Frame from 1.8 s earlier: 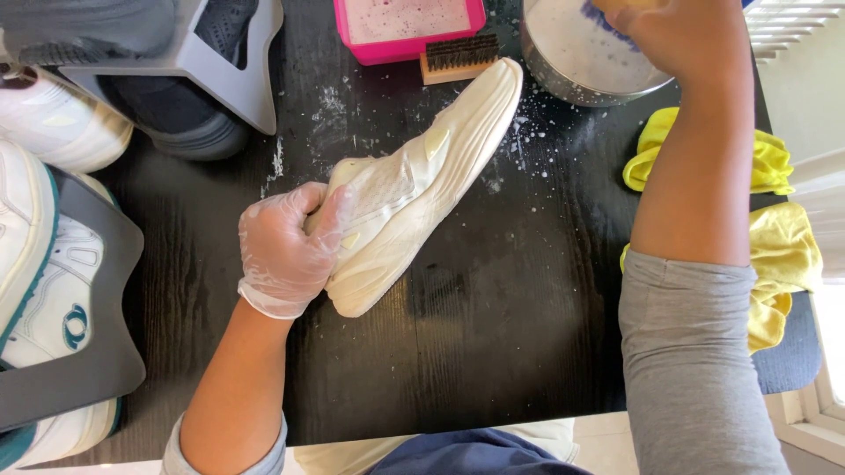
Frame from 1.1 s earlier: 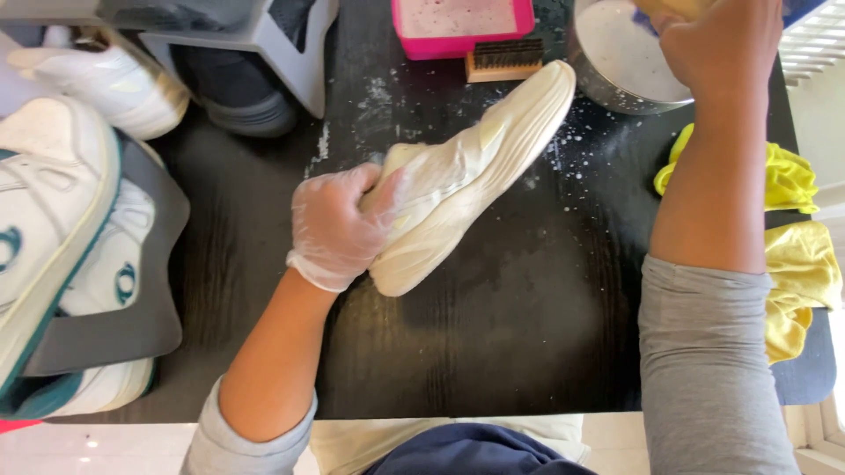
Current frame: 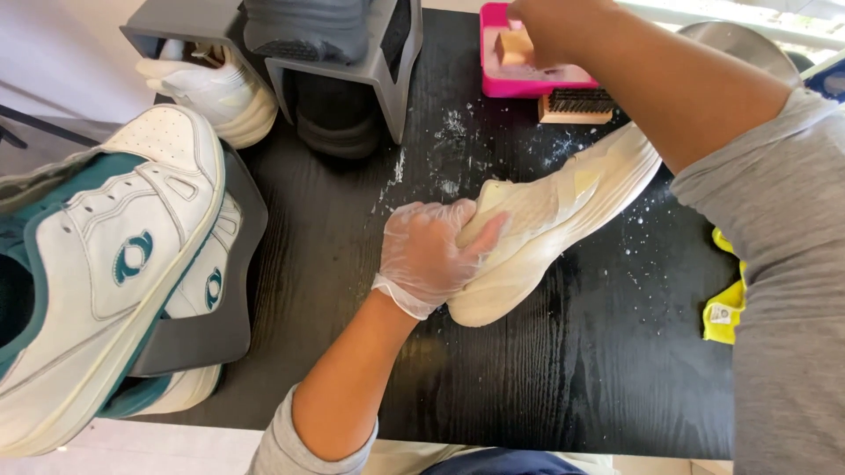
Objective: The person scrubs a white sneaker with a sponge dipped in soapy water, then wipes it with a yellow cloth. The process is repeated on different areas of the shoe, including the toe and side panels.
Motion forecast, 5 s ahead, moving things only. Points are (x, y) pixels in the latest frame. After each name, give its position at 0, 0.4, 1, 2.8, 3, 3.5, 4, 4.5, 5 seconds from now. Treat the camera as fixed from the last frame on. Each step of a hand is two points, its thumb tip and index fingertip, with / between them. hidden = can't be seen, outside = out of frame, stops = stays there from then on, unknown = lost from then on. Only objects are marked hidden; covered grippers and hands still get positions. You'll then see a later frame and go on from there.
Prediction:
white sneaker: (548, 222) (545, 219) (542, 222) (543, 215) (542, 215) (544, 218) (543, 219) (552, 212) (566, 218)
wooden brush with blue bristles: (523, 49) (523, 54) (557, 26) hidden hidden hidden hidden (555, 266) (552, 308)
left hand: (498, 219)/(458, 241) (496, 216)/(454, 240) (496, 221)/(456, 241) (493, 220)/(452, 237) (493, 220)/(453, 236) (494, 220)/(454, 236) (492, 215)/(452, 238) (503, 211)/(455, 240) (516, 225)/(475, 245)
right hand: (536, 68)/(512, 28) (527, 75)/(515, 30) (583, 51)/(567, 41) unknown

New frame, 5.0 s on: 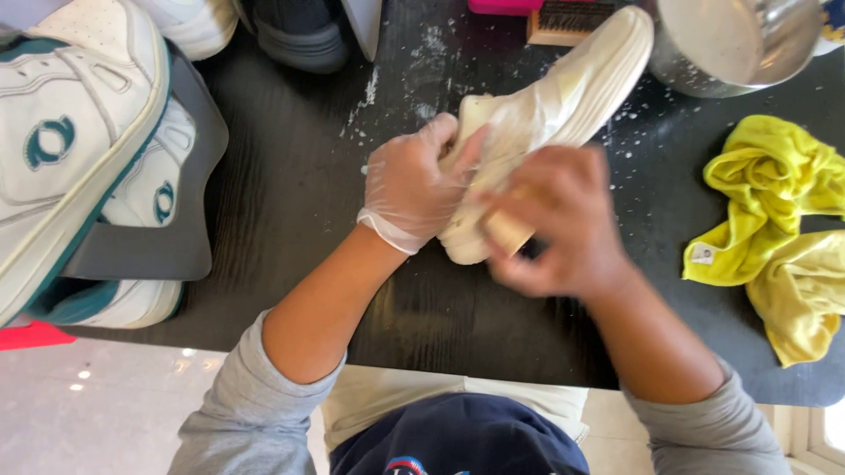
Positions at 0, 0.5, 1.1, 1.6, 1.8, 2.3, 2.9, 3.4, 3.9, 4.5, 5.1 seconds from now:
white sneaker: (541, 127) (545, 124) (549, 125) (546, 132) (543, 130) (554, 129) (546, 133) (558, 136) (557, 133) (552, 137) (547, 140)
wooden brush with blue bristles: (518, 222) (505, 236) (507, 240) (476, 261) (562, 174) (539, 231) (577, 167) (511, 245) (593, 159) (532, 236) (489, 279)
left hand: (485, 133)/(444, 162) (491, 134)/(449, 161) (492, 137)/(450, 163) (493, 141)/(452, 169) (496, 142)/(450, 165) (497, 141)/(452, 165) (498, 140)/(447, 164) (500, 144)/(449, 168) (501, 148)/(454, 172) stops
right hand: (495, 218)/(494, 203) (484, 244)/(478, 224) (492, 249)/(479, 233) (459, 282)/(434, 270) (518, 204)/(506, 187) (495, 253)/(479, 241) (538, 189)/(528, 183) (500, 260)/(493, 257) (538, 194)/(530, 175) (510, 257)/(500, 245) (467, 295)/(445, 282)

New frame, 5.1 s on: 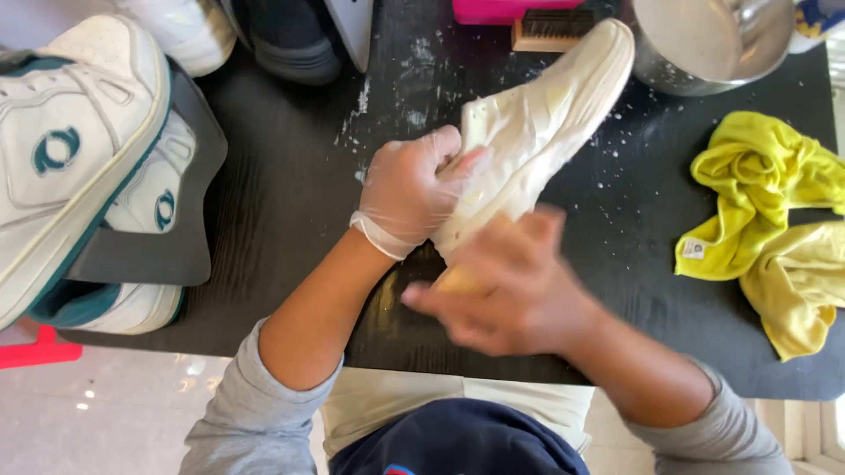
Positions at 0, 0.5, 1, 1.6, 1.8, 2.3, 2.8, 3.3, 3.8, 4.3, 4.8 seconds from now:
white sneaker: (528, 136) (534, 130) (532, 132) (531, 135) (528, 132) (528, 133) (524, 130) (522, 134) (523, 161) (498, 178) (500, 195)
wooden brush with blue bristles: (475, 270) (511, 206) (465, 268) (510, 212) (477, 226) (466, 248) (506, 198) (461, 258) (595, 191) (562, 261) (517, 321)
left hand: (481, 149)/(437, 173) (482, 155)/(435, 174) (484, 151)/(440, 175) (485, 155)/(436, 180) (491, 162)/(435, 183) (493, 169)/(426, 180) (498, 169)/(430, 184) (488, 171)/(429, 183) (468, 256)/(466, 198) (489, 236)/(463, 256) (493, 244)/(457, 275)
right hand: (455, 287)/(433, 275) (479, 233)/(456, 220) (449, 292)/(418, 281) (458, 252)/(442, 238) (447, 254)/(420, 243) (441, 260)/(417, 249) (465, 228)/(442, 224) (443, 274)/(423, 264) (602, 225)/(602, 143) (534, 325)/(554, 261) (503, 347)/(490, 350)

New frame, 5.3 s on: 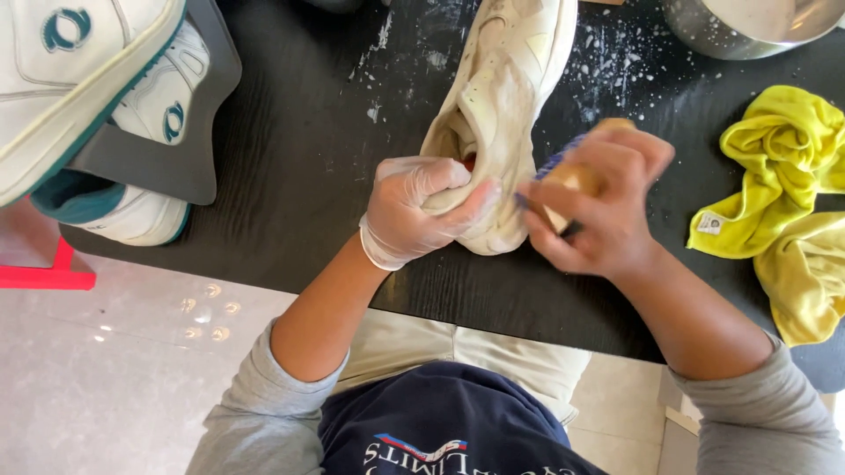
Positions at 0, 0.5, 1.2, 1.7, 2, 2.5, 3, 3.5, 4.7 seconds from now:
white sneaker: (499, 113) (506, 104) (498, 128) (501, 131) (498, 133) (503, 111) (494, 107) (498, 95) (495, 109)
wooden brush with blue bristles: (570, 178) (527, 224) (508, 245) (566, 204) (565, 200) (515, 226) (557, 161) (526, 198) (574, 116)
left hand: (492, 178)/(449, 203) (456, 171)/(468, 178) (477, 183)/(461, 192) (470, 180)/(468, 185) (468, 180)/(469, 177) (476, 182)/(464, 188) (464, 171)/(453, 186) (456, 159)/(437, 188) (434, 168)/(396, 192)
right hand: (526, 221)/(541, 224) (489, 280)/(495, 256) (468, 303)/(472, 283) (496, 250)/(499, 241) (503, 249)/(508, 232) (477, 283)/(478, 263) (502, 227)/(503, 210) (500, 253)/(486, 243) (529, 163)/(533, 154)

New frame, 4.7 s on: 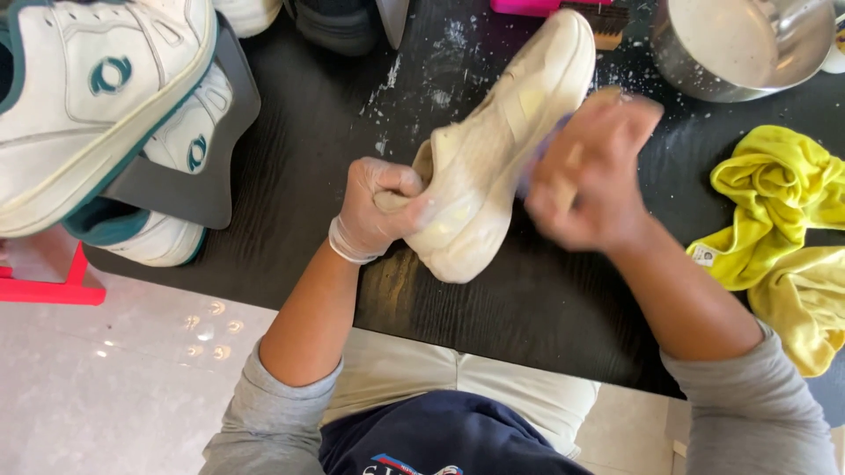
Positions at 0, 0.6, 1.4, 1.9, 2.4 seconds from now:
wooden brush with blue bristles: (568, 156) (512, 243) (531, 235) (514, 236) (501, 274)
left hand: (438, 200)/(402, 221) (446, 197)/(418, 220) (453, 191)/(421, 223) stops
right hand: (527, 198)/(530, 188) (476, 276)/(473, 270) (482, 272)/(477, 273) (475, 274)/(461, 266) (474, 309)/(452, 302)

